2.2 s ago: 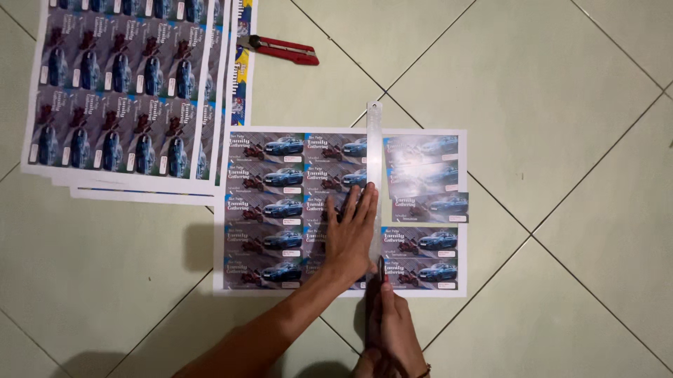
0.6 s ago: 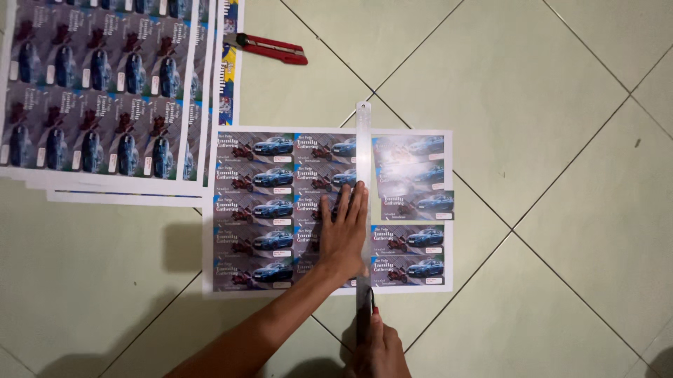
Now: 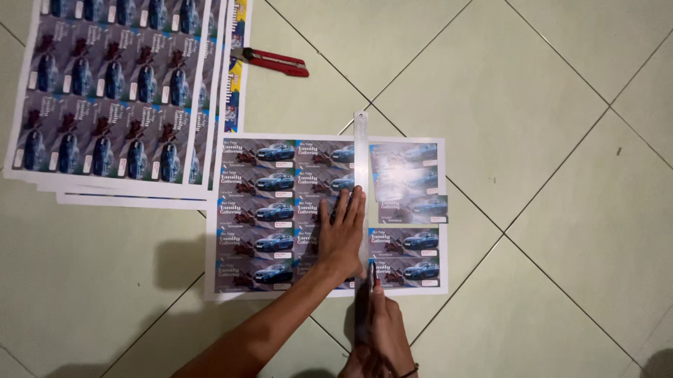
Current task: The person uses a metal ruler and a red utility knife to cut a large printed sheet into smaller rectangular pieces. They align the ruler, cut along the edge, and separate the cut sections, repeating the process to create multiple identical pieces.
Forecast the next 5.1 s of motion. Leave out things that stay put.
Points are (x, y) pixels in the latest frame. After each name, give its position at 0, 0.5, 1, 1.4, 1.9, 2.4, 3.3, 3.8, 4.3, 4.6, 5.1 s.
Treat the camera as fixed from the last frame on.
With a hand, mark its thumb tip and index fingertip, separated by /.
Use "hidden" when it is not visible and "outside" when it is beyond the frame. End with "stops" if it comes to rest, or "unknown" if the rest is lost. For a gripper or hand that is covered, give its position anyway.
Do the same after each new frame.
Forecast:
red utility knife: (373, 276) (371, 282) (423, 279) (420, 281) (432, 280) (483, 236) (466, 210) (485, 218) (547, 306) (535, 309) (512, 303)
printed car card: (404, 155) (404, 155) (404, 155) (404, 155) (406, 155) (409, 172) (409, 174) (414, 176) (415, 182) (418, 189) (419, 192)
printed car card: (407, 182) (407, 182) (407, 182) (407, 182) (410, 180) (411, 190) (413, 193) (414, 186) (415, 188) (419, 194) (420, 197)
printed car card: (413, 209) (413, 209) (413, 209) (413, 209) (430, 207) (435, 213) (424, 209) (435, 209) (494, 264) (504, 268) (510, 271)
printed car card: (404, 243) (404, 243) (404, 243) (411, 238) (430, 246) stops
printed car card: (405, 273) (406, 274) (437, 265) (461, 267) stops
left hand: (366, 283)/(364, 201) (363, 283)/(364, 200) (366, 282)/(366, 201) (400, 271)/(404, 237) (413, 216)/(407, 178) (419, 235)/(421, 199) (417, 233)/(419, 201) (413, 225)/(406, 172) (404, 217)/(395, 190) (393, 214)/(395, 192) (415, 225)/(391, 201)
right hand: (380, 290)/(372, 322) (378, 296)/(371, 323) (406, 283)/(418, 292) (418, 294)/(430, 259) (427, 294)/(440, 264) (466, 238)/(481, 236) (435, 217)/(457, 222) (458, 222)/(467, 223) (521, 287)/(534, 299) (511, 291)/(523, 300) (493, 288)/(500, 297)

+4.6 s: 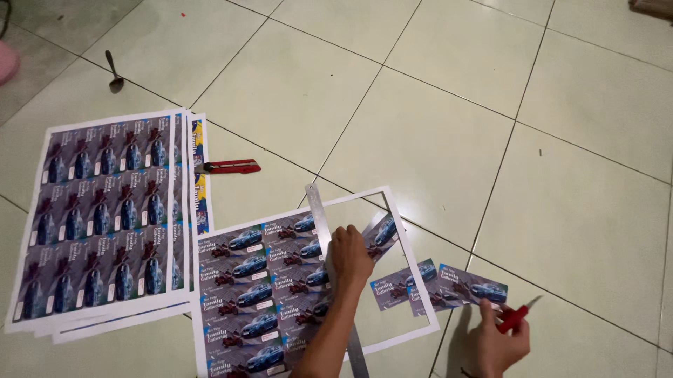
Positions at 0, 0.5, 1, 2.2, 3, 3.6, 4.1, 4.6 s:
red utility knife: (515, 317) (490, 317) (477, 319) (494, 302) (448, 318) (523, 311) (372, 358) (367, 353)
printed car card: (380, 235) (378, 238) (378, 238) (456, 287) (496, 285) stops
printed car card: (380, 239) (378, 242) (378, 242) (456, 291) (498, 291) hidden hidden hidden
printed car card: (404, 285) (404, 285) (404, 285) (407, 281) (394, 300) (489, 284) (489, 264) (489, 264)
left hand: (363, 265)/(357, 244) (383, 269)/(354, 253) (379, 271)/(357, 254) (410, 304)/(395, 278) (392, 327)/(386, 304) (376, 327)/(367, 309) (310, 321)/(293, 279) (311, 337)/(288, 272)
right hand: (487, 306)/(503, 312) (467, 307)/(479, 316) (453, 312)/(466, 317) (468, 296)/(475, 315) (433, 318)/(427, 325) (495, 303)/(497, 311) outside/(380, 366) (357, 373)/(371, 370)

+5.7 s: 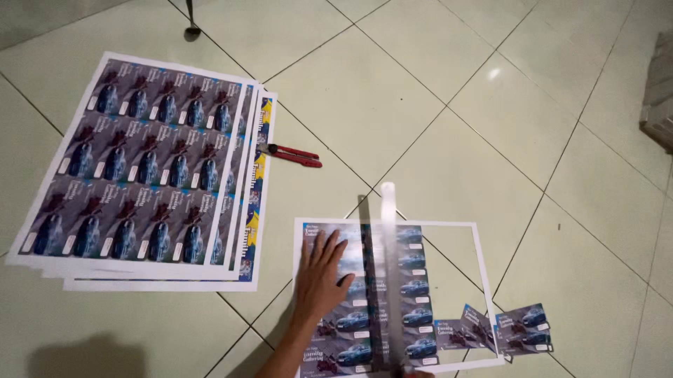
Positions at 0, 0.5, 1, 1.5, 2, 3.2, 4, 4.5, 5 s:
large printed sheet: (391, 294) (404, 298) stops
left hand: (357, 280)/(347, 245) (362, 273)/(364, 248) (366, 266)/(363, 241) (366, 263)/(364, 234) (372, 268)/(370, 239) stops

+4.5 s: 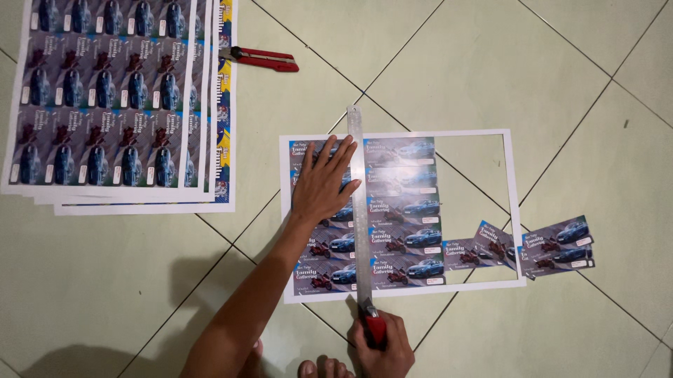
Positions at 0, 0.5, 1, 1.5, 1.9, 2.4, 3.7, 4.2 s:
red utility knife: (374, 324) (375, 325) (389, 318) (392, 305) (387, 257) (389, 247) (367, 165) (367, 180)
left hand: (360, 186)/(356, 149) (360, 186)/(356, 150) (361, 186)/(356, 149) (362, 186)/(356, 146) (368, 212)/(356, 148) (368, 231)/(358, 153) (349, 219)/(360, 155) (349, 213)/(359, 182)
right hand: (360, 325)/(375, 316) (360, 325)/(374, 318) (371, 321)/(381, 325) (372, 315)/(383, 322) (368, 274)/(389, 262) (366, 257)/(383, 252) (352, 162)/(353, 199) (361, 182)/(361, 213)

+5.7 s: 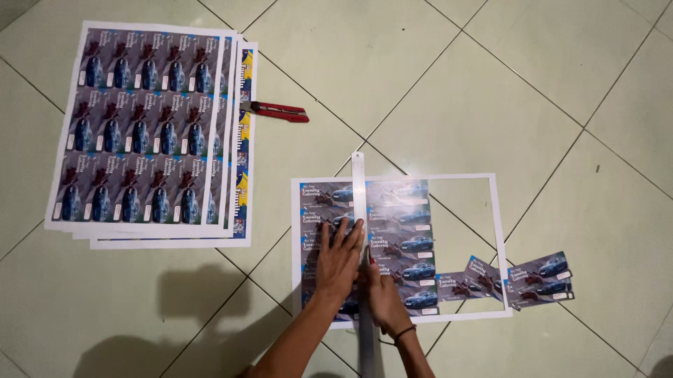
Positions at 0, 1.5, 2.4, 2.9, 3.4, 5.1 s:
red utility knife: (370, 260) (372, 280) (373, 309) (374, 316) (374, 333) (438, 334)
printed car card: hidden (402, 244) (402, 244) (402, 244) (402, 244) (421, 237)
printed car card: hidden (404, 272) (404, 272) (404, 272) (404, 272) (424, 264)
printed car card: hidden hidden (406, 300) (406, 300) (406, 300) (427, 295)
left hand: (358, 280)/(365, 237) (351, 304)/(367, 271) (358, 321)/(369, 289) (365, 336)/(368, 304) (367, 344)/(368, 304) (425, 297)/(413, 257)
right hand: (374, 268)/(362, 299) (376, 291)/(368, 322) (377, 321)/(369, 351) (378, 328)/(366, 357) (378, 347)/outside (432, 344)/(414, 362)

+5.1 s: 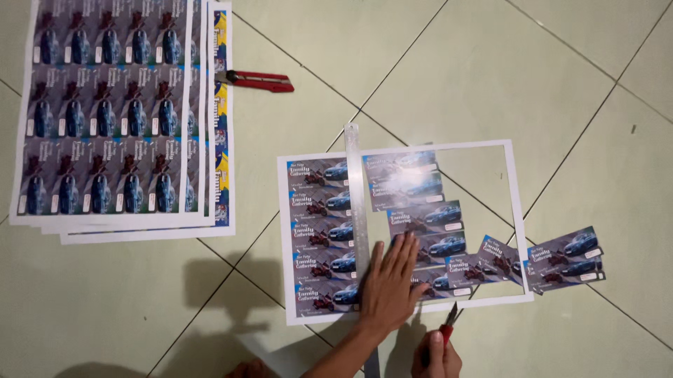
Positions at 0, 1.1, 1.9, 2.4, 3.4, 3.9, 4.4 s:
metal ruler: (361, 242) hidden (371, 239) (437, 249) (504, 242) (460, 240) (424, 238)
red utility knife: (447, 327) hidden (398, 327) (446, 364) (471, 373) (446, 363) (426, 354)
large printed sheet: (402, 229) (402, 233) (408, 232) (405, 231) (401, 228) (430, 232) (449, 240)
printed car card: (476, 270) (476, 270) (476, 270) (476, 270) (506, 277) (513, 278) (513, 278)
printed car card: (407, 191) (407, 191) (407, 191) (407, 191) (514, 218) stops
printed car card: (425, 218) (441, 230) (441, 230) (441, 230) (505, 245) stops
printed car card: (429, 249) (435, 259) (435, 259) (435, 259) (472, 268) (478, 266) (478, 266)
printed car card: (433, 283) (437, 290) (437, 290) (437, 290) (451, 302) (456, 298) (456, 298)
left hand: (432, 286)/(415, 242) (330, 268)/(313, 188) (332, 270)/(306, 196) (334, 268)/(307, 199) (474, 260)/(482, 217) (367, 242)/(336, 204) (340, 276)/(332, 213)

